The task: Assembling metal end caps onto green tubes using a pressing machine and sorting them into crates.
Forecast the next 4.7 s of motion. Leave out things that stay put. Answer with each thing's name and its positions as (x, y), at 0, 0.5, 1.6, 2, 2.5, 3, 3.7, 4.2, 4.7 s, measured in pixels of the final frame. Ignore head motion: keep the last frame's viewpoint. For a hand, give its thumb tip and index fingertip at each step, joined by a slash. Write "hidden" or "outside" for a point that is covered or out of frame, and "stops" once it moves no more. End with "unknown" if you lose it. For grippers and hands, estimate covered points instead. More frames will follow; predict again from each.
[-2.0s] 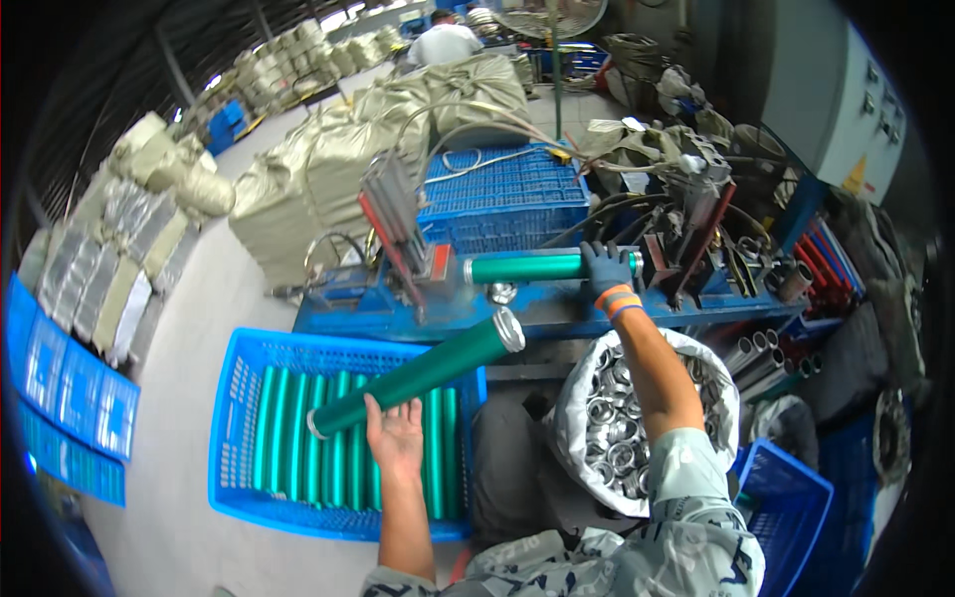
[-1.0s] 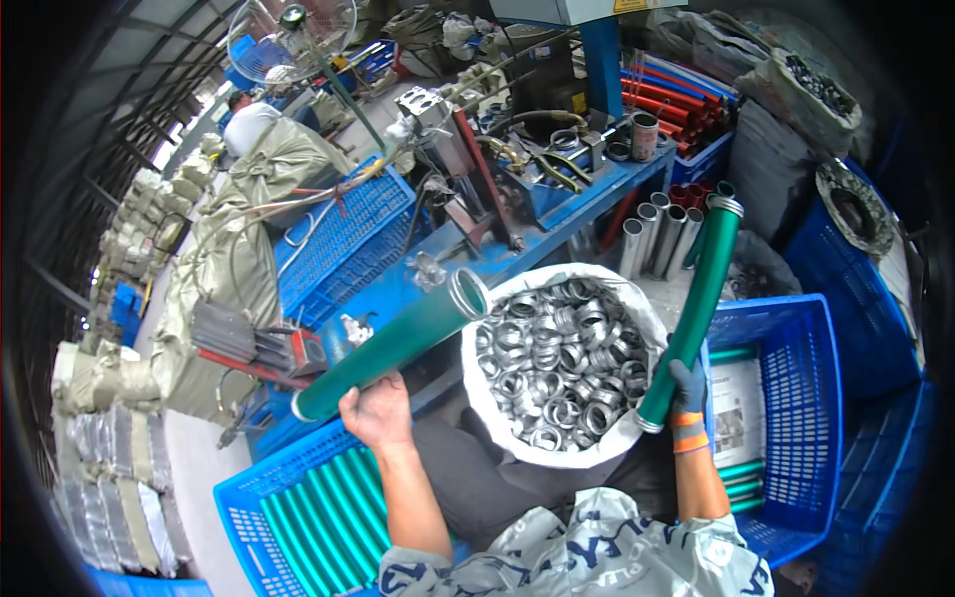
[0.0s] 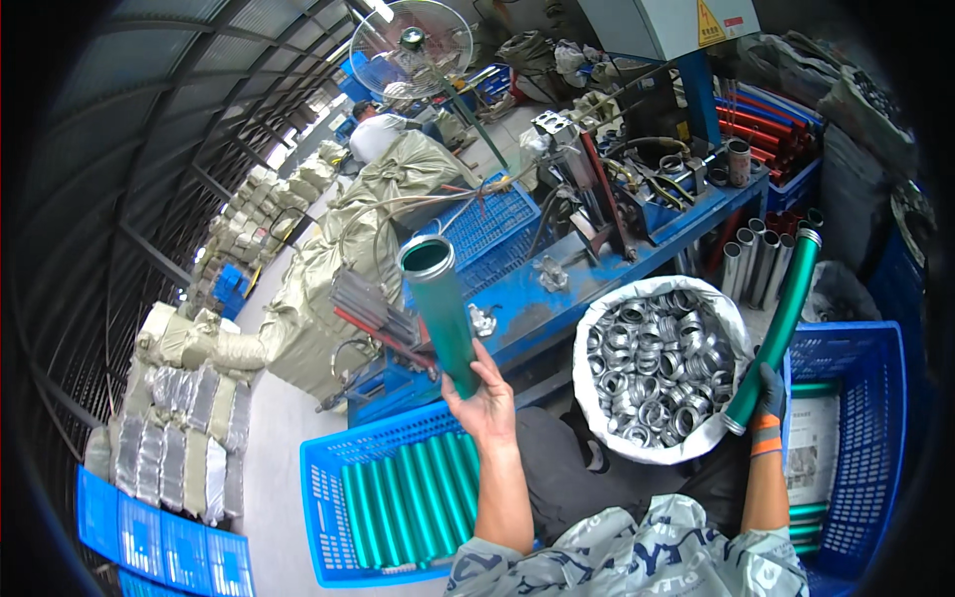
green tube with metal ends: (780, 328) (778, 330) (778, 328) (779, 329) (778, 330) (784, 336) (814, 504) (802, 407) hidden
green tube with metal ends: (445, 321) (451, 337) (512, 316) (514, 285) stops
left hand: (447, 377)/(461, 347) (441, 392)/(446, 354) (492, 321)/(497, 319) (498, 280)/(504, 287) (494, 283)/(509, 292) (508, 356)/(510, 356) (517, 380)/(513, 378) (525, 389)/(516, 388) (492, 492)/(467, 496)
right hand: (765, 366)/(760, 349) (764, 366)/(758, 352) (761, 367)/(757, 351) (761, 367)/(757, 350) (762, 365)/(754, 351) (774, 369)/(768, 360) (804, 494)/(797, 510) (790, 404)/(786, 413) (818, 378)/(816, 375)

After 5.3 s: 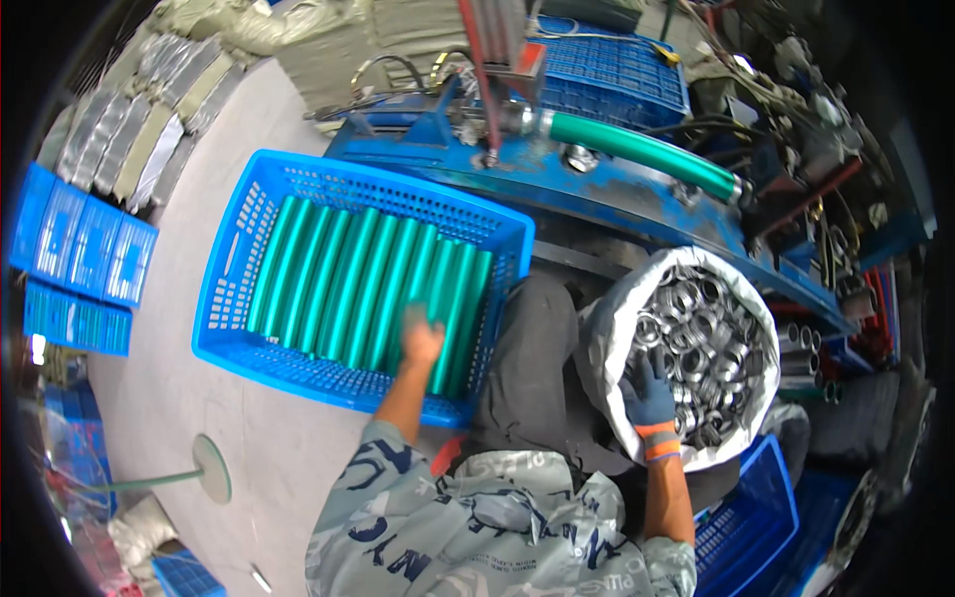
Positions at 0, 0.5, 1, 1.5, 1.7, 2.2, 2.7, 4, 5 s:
green tube: hidden (330, 275) (371, 283) (387, 281) (444, 253) (635, 360) (613, 392) (610, 369) (560, 318)
metal end cap: hidden hidden hidden hidden hidden (715, 450) (726, 433) (452, 261) (397, 271)
metal end cap: hidden hidden hidden hidden hidden hidden (707, 462) (698, 424) (678, 354)
left hand: (443, 325)/(429, 307) (355, 309)/(314, 298) (372, 327)/(341, 303) (408, 325)/(384, 293) (461, 313)/(442, 275) (584, 377)/(606, 334) (564, 398)/(605, 364) (575, 349)/(595, 331) (535, 312)/(550, 293)
right hand: (627, 386)/(652, 355) (623, 368)/(648, 342) (651, 374)/(662, 360) (671, 382)/(675, 373) (673, 402)/(677, 394) (707, 427)/(697, 412) (703, 442)/(719, 403) (704, 433)/(699, 416) (687, 359)/(683, 335)

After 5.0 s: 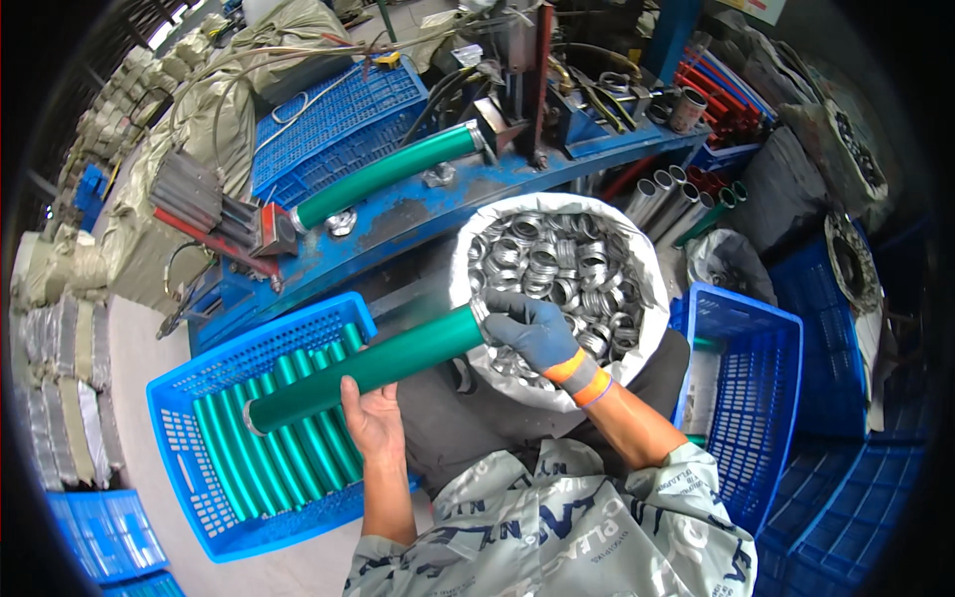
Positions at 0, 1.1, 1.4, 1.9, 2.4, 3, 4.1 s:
green tube with metal ends: (384, 170) (554, 79) (734, 233) (720, 279) (732, 292) (716, 415) hidden
green tube: (367, 370) (377, 272) (363, 176) (387, 176) (364, 177) (394, 171) (394, 171)
metal end cap: (251, 418) (273, 318) (271, 245) (294, 224) (272, 233) (303, 220) (303, 220)
metal end cap: (483, 321) (503, 237) (466, 124) (484, 144) (463, 138) hidden (481, 136)
left hand: (345, 380)/(354, 356) (353, 282)/(367, 270) (365, 168)/(360, 175) (382, 165)/(389, 179) (364, 170)/(375, 182) (346, 320)/(334, 315) (367, 431)/(339, 441)
right hand: (488, 321)/(481, 300) (549, 196)/(564, 150) (683, 330)/(691, 292) (682, 363)/(686, 336) (708, 374)/(717, 347) (679, 423)/(677, 425) (718, 317)/(713, 314)

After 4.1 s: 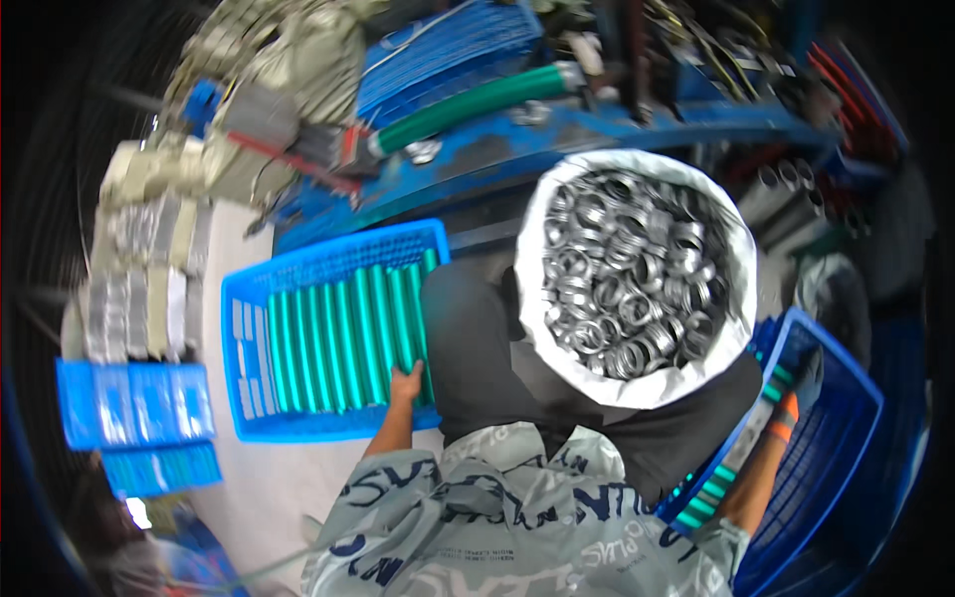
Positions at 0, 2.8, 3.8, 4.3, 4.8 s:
green tube: (403, 328) (492, 361) (416, 374) (429, 371) (436, 369)
left hand: (405, 362)/(379, 365) (468, 395)/(484, 348) (404, 395)/(411, 355) (420, 390)/(425, 351) (424, 387)/(429, 349)
right hand: (800, 350)/(797, 343) (579, 374)/(598, 314) (503, 380)/(531, 300) (502, 358)/(533, 288) (530, 342)/(551, 274)

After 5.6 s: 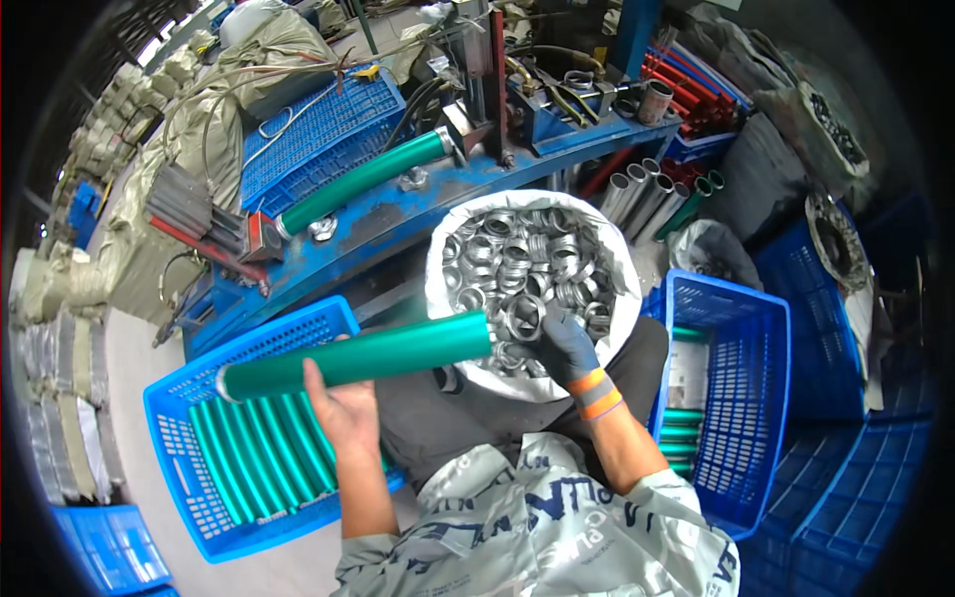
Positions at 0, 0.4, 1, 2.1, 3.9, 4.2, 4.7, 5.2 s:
green tube: (363, 178) (363, 178) (363, 178) (637, 131) (769, 419) (689, 440) (671, 400) hidden
green tube: (358, 357) (380, 361) (360, 337) (375, 201) (364, 178) stops
metal end cap: (282, 227) (282, 227) (282, 227) outside (832, 396) (739, 424) (714, 403) hidden
metal end cap: (446, 142) (446, 142) (446, 142) hidden hidden (634, 449) (627, 395) hidden
metal end cap: (222, 384) (244, 395) (264, 387) (277, 252) hidden (290, 224) stops
metal end cap: (525, 316) (512, 329) (456, 290) (479, 154) hidden hidden hidden (453, 140)
left hand: (304, 368)/(323, 347) (341, 368)/(352, 346) (321, 353)/(341, 335) (360, 210)/(367, 204) (329, 184)/(343, 183) (339, 236)/(343, 236) (329, 363)/(327, 365) (343, 442)/(316, 443)
right hand: (546, 315)/(527, 305) (516, 339)/(514, 304) (492, 285)/(479, 256) (575, 235)/(589, 199) (715, 409)/(723, 408) (678, 431)/(670, 448) (660, 386)/(656, 403) (689, 363)/(684, 363)

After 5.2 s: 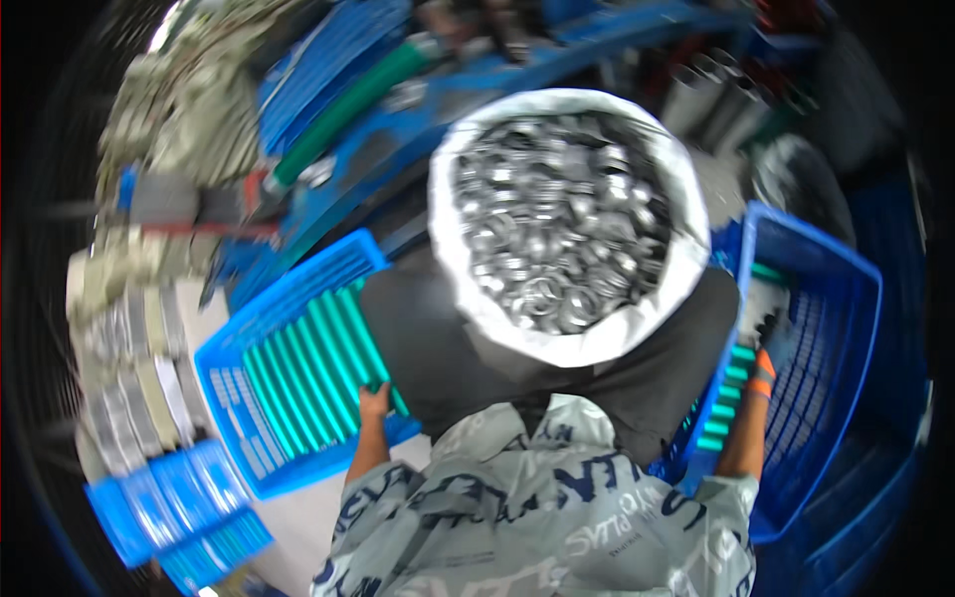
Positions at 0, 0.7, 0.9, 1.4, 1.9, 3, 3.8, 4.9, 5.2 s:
green tube: hidden (341, 359) (348, 353) (355, 356) (392, 323) (402, 369) (363, 359) (359, 345) (343, 349)
metal end cap: hidden hidden hidden hidden (524, 294) (507, 306) (260, 394) (249, 379) (249, 348)
metal end cap: hidden hidden hidden hidden hidden hidden (509, 323) (520, 315) (475, 394)
left hand: (387, 379)/(364, 380) (368, 368)/(345, 376) (380, 360)/(353, 371) (382, 366)/(354, 379) (372, 365)/(349, 328) (386, 397)/(369, 358) (336, 368)/(344, 343) (358, 353)/(364, 322) (197, 413)/(197, 341)
right hand: (779, 314)/(773, 312) (514, 299)/(512, 255) (522, 288)/(523, 258) (546, 279)/(560, 273) (558, 285)/(524, 238) (503, 324)/(497, 236) (509, 362)/(515, 271) (497, 338)/(506, 260) (556, 296)/(535, 290)

